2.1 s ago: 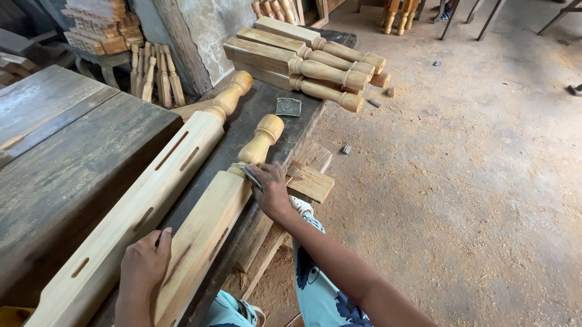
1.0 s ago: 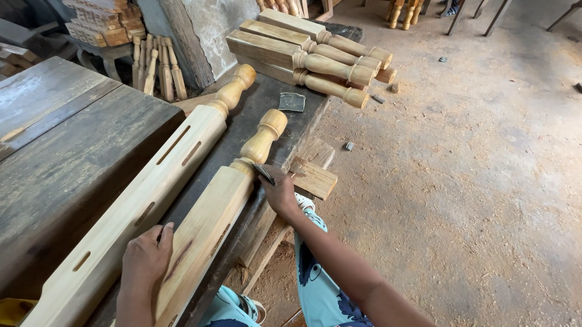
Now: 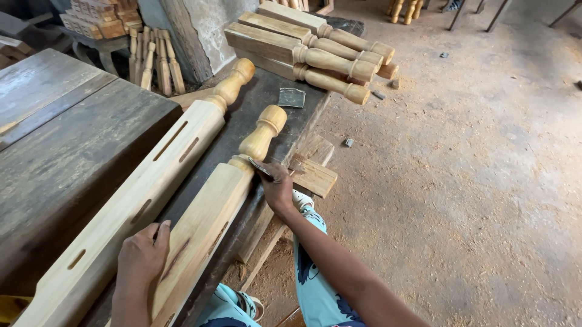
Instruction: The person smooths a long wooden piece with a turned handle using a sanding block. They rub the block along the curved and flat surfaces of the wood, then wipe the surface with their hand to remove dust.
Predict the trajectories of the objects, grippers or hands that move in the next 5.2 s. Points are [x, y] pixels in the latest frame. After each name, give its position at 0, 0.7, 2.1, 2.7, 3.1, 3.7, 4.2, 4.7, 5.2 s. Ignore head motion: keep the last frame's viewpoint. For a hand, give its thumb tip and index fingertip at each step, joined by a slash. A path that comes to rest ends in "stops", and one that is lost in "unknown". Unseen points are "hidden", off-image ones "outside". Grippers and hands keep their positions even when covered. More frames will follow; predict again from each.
dark folded sanding block: [261, 168] [259, 166] [243, 157] [242, 157] [211, 149] [227, 152] [234, 153] [245, 157] [256, 163]
long wooden post with turned end: [200, 224] [190, 234] [180, 245] [177, 253] stops
right hand: [257, 173]/[255, 160] [255, 169]/[253, 163] [248, 161]/[241, 152] [250, 163]/[246, 155] [221, 146]/[223, 148] [235, 157]/[237, 155] [235, 160]/[242, 160] [240, 157]/[242, 152] [251, 166]/[252, 163]

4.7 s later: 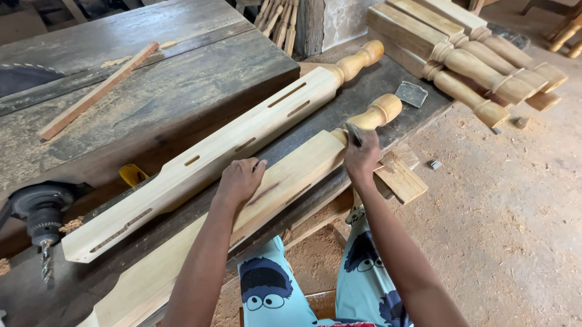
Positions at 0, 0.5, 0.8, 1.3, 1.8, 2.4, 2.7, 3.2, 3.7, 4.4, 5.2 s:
dark folded sanding block: [354, 134] [361, 144] [360, 145] [335, 124] [318, 122] [357, 146] [360, 149] [340, 126] [359, 146] [356, 144] [320, 122]
right hand: [350, 133]/[353, 129] [356, 145]/[357, 143] [356, 143]/[356, 142] [338, 127]/[344, 128] [331, 120]/[328, 120] [354, 151]/[357, 144] [354, 149]/[356, 145] [343, 133]/[341, 128] [355, 147]/[356, 142] [357, 152]/[355, 137] [328, 121]/[328, 122]

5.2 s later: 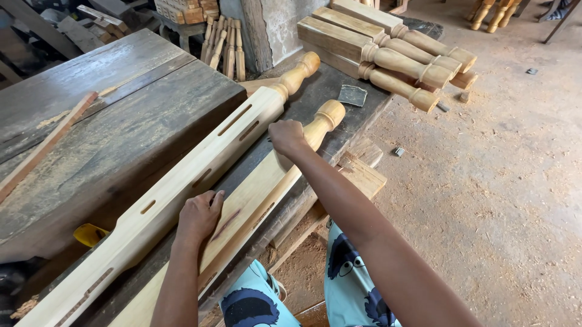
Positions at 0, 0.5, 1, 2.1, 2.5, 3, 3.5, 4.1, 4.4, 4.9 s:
dark folded sanding block: [271, 139] [294, 140] [315, 161] [264, 184] [275, 162] [254, 174] [235, 204] [255, 186] [236, 201] [237, 204]
long wooden post with turned end: [227, 221] [227, 221] [228, 220] [228, 219] [228, 218] [225, 222] [220, 227] [226, 222] [222, 226] [220, 232]
right hand: [278, 136]/[278, 137] [296, 150]/[297, 142] [311, 164]/[313, 157] [255, 202]/[249, 185] [259, 174]/[262, 165] [244, 189]/[244, 172] [227, 218]/[227, 197] [243, 204]/[246, 191] [229, 217]/[225, 196] [234, 214]/[232, 192]

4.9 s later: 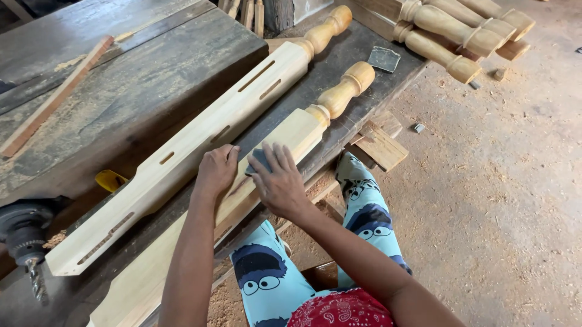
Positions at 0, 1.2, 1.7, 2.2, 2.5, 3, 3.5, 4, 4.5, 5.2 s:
long wooden post with turned end: [238, 189] [225, 194] [232, 188] [235, 187] [235, 186] [236, 186] [241, 188] [234, 199] stops
left hand: [236, 148]/[233, 160] [267, 129]/[263, 140] [291, 111]/[285, 125] [186, 201]/[186, 205] [111, 259]/[105, 244] [207, 195]/[203, 186] [293, 112]/[288, 123] [211, 196]/[207, 191] [127, 258]/[129, 265] [282, 116]/[281, 133]
right hand: [253, 173]/[253, 151] [290, 154]/[296, 116] [300, 103]/[312, 100] [305, 103]/[316, 102] [304, 104]/[313, 109] [305, 103]/[315, 106] [307, 103]/[305, 102] [308, 104]/[313, 103] [307, 104]/[311, 110] [314, 98]/[304, 98]

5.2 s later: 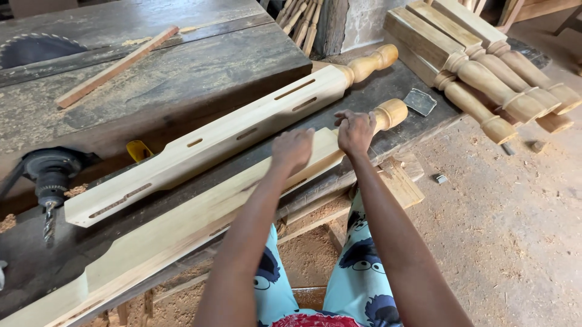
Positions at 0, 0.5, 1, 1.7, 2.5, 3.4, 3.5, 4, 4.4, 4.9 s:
long wooden post with turned end: [246, 191] [247, 188] [245, 190] [241, 187] [245, 186] [243, 188] [242, 187] [244, 185] [245, 185] [255, 180]
left hand: [310, 129]/[306, 145] [323, 123]/[316, 133] [211, 192]/[208, 182] [170, 202]/[168, 199] [328, 118]/[319, 126] [196, 187]/[196, 196] [178, 196]/[177, 207] [84, 244]/[97, 239] [108, 223]/[111, 236] [252, 161]/[249, 159]

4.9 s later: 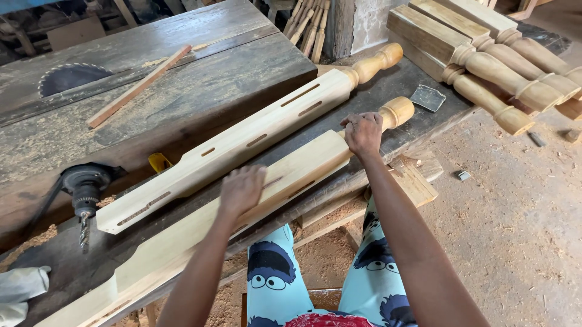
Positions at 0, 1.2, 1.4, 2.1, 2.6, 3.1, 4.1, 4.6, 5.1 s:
left hand: [261, 169]/[258, 167] [272, 160]/[272, 160] [228, 184]/[227, 186] [158, 226]/[158, 228] [226, 192]/[226, 189] [324, 135]/[317, 143] [287, 153]/[284, 149] [164, 214]/[165, 211] [150, 219]/[152, 212]

